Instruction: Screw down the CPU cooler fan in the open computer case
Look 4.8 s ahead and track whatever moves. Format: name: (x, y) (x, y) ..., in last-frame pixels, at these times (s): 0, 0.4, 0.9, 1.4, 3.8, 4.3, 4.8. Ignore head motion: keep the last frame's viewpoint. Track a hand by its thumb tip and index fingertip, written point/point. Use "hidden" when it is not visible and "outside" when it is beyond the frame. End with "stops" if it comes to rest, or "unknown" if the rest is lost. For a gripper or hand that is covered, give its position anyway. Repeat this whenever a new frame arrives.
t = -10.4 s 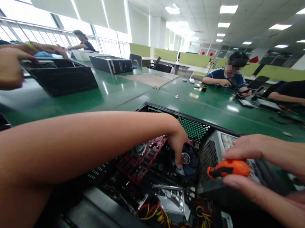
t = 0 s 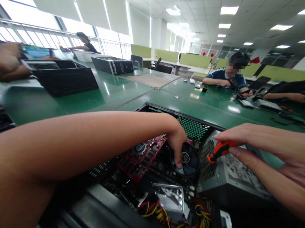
orange and black screwdriver: hidden (219, 151) (222, 153) (224, 154) hidden hidden (228, 185)
left hand: (174, 172)/(186, 164) (175, 172)/(186, 164) (175, 172)/(187, 164) (179, 174)/(186, 164) (175, 169)/(185, 162) (176, 168)/(185, 163) (185, 178)/(194, 164)

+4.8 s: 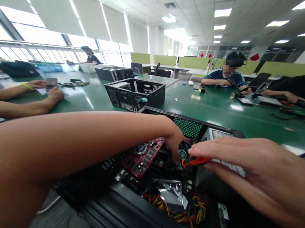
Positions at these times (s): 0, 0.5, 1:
orange and black screwdriver: (194, 161) (194, 160) (214, 144)
right hand: (214, 178)/(198, 164) (212, 179)/(195, 159) (224, 145)/(209, 141)

